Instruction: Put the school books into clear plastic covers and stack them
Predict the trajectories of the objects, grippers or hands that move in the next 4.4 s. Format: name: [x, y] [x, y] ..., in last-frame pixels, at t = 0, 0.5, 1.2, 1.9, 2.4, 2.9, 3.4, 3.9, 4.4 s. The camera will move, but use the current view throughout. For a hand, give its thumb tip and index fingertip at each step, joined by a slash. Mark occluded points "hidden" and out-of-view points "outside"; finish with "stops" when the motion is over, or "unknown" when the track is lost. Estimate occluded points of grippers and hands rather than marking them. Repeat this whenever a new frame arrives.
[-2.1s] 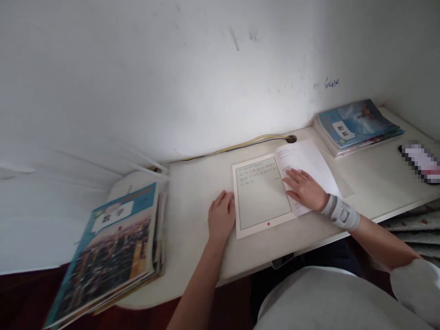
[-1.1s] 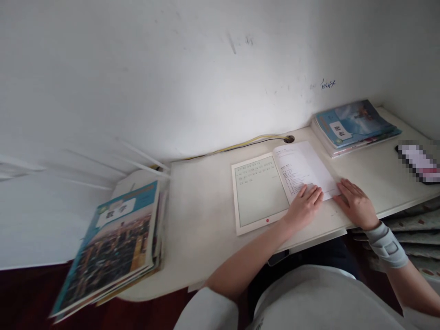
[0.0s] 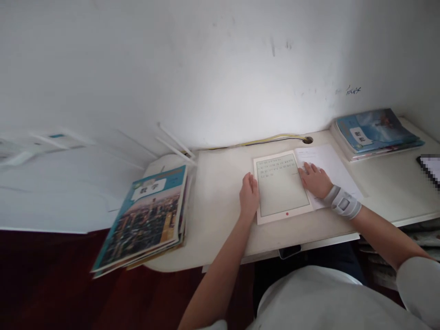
orange illustrated workbook: [297, 182] [302, 183] [300, 182] [301, 180] [276, 188] [274, 191] [296, 178] [336, 172] [346, 170]
clear plastic book cover: [302, 182] [307, 182] [305, 182] [306, 180] [275, 188] [272, 191] [293, 180] [333, 174] [343, 172]
left hand: [253, 181]/[251, 173] [260, 183]/[260, 175] [259, 182]/[254, 172] [258, 181]/[253, 171] [243, 181]/[240, 173] [246, 180]/[245, 178] [269, 149]/[289, 157] [311, 148]/[326, 148] [314, 156]/[316, 153]
right hand: [304, 179]/[300, 169] [305, 180]/[303, 169] [295, 174]/[297, 162] unknown

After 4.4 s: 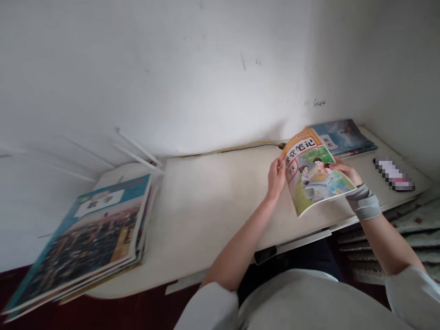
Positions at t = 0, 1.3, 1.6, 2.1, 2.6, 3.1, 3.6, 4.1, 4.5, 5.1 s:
orange illustrated workbook: [314, 171] [313, 184] [307, 189] [288, 189] [291, 188] [289, 188] [293, 186] [293, 186] [294, 186] [283, 187]
clear plastic book cover: [311, 173] [289, 191] [281, 194] [265, 195] [267, 196] [265, 195] [269, 192] [268, 192] [269, 191] [256, 194]
left hand: [285, 160]/[289, 158] [237, 223]/[236, 208] [214, 219]/[219, 215] [240, 204]/[240, 192] [262, 195]/[259, 185] [264, 197]/[261, 186] [276, 198]/[270, 183] [276, 198]/[270, 183] [276, 198]/[271, 182] [252, 198]/[237, 186]
right hand: [329, 168]/[320, 158] [335, 186]/[329, 170] [325, 187]/[320, 173] [286, 184]/[282, 175] [264, 193]/[261, 183] [275, 189]/[274, 176] [310, 180]/[311, 174] [307, 178]/[311, 175] [308, 177]/[310, 173] [255, 200]/[253, 178]

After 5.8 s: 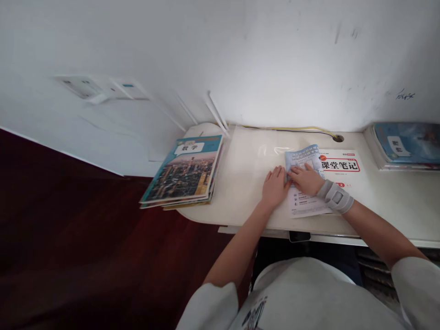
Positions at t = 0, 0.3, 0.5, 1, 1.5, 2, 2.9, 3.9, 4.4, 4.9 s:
clear plastic book cover: [296, 180] [295, 179] [295, 180] [295, 180] [294, 178] [294, 178] [292, 180] [292, 180] [292, 181] [307, 180]
left hand: [289, 180]/[284, 169] [287, 179]/[283, 169] [285, 179]/[284, 171] [282, 193]/[287, 184] [279, 200]/[285, 188] [279, 201]/[286, 193] [307, 207]/[312, 194] [307, 208]/[311, 195] [260, 190]/[251, 184] [258, 156]/[275, 157]
right hand: [293, 182]/[286, 173] [305, 207]/[297, 186] [307, 217]/[301, 197] [305, 211]/[304, 196] [300, 209]/[301, 199] [295, 207]/[294, 199] [301, 159]/[303, 148] [297, 170]/[297, 154] [298, 167]/[300, 153] [311, 181]/[310, 165]

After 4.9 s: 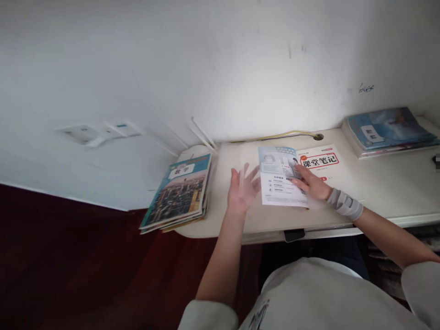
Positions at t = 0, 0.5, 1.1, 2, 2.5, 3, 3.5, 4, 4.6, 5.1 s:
orange illustrated workbook: [304, 175] [326, 171] [321, 179] [312, 187] [312, 187] [310, 184] [309, 184] [311, 185] [310, 184] [309, 182]
clear plastic book cover: [289, 179] [326, 171] [324, 178] [315, 184] [309, 181] [310, 181] [308, 182] [310, 184] [310, 182] [309, 180]
left hand: [237, 165]/[255, 163] [355, 177]/[352, 156] [303, 160]/[297, 157] [287, 161]/[285, 162] [275, 163]/[274, 163] [316, 192]/[310, 175] [310, 192]/[307, 175] [288, 172]/[283, 165] [275, 166]/[272, 168] [271, 159]/[268, 155]

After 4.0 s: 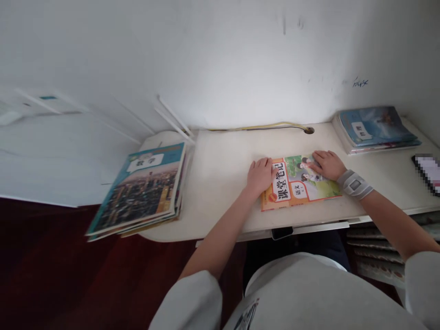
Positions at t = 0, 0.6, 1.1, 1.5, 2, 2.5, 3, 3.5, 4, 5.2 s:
orange illustrated workbook: [300, 182] [298, 180] [298, 179] [301, 180] [298, 178] [298, 181] [300, 183] [300, 183] [304, 176] [371, 125]
clear plastic book cover: [300, 181] [299, 179] [299, 177] [301, 177] [299, 175] [298, 181] [300, 182] [300, 182] [304, 176] [372, 124]
left hand: [277, 169]/[272, 160] [263, 162]/[260, 163] [260, 153]/[255, 149] [274, 155]/[273, 149] [275, 150]/[270, 160] [291, 163]/[291, 157] [274, 167]/[268, 158] [274, 168]/[269, 159] [275, 169]/[271, 161] [285, 192]/[282, 179]
right hand: [310, 165]/[312, 155] [314, 158]/[317, 153] [297, 156]/[295, 152] [298, 149]/[297, 154] [306, 143]/[308, 144] [292, 158]/[289, 154] [311, 165]/[311, 153] [320, 208]/[309, 210] [309, 184]/[306, 181] [382, 128]/[378, 129]

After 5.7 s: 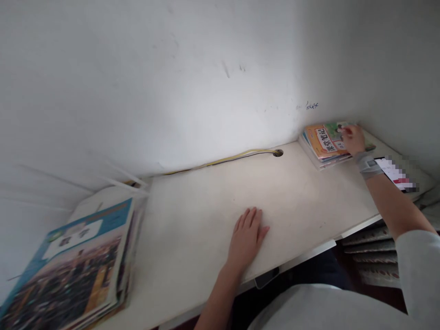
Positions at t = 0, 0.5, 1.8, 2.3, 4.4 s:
left hand: [265, 227]/[261, 212] [265, 226]/[262, 212] [298, 141]/[300, 140] [299, 134]/[295, 128] [312, 140]/[312, 135]
right hand: [343, 131]/[342, 129] [312, 131]/[316, 131] unknown

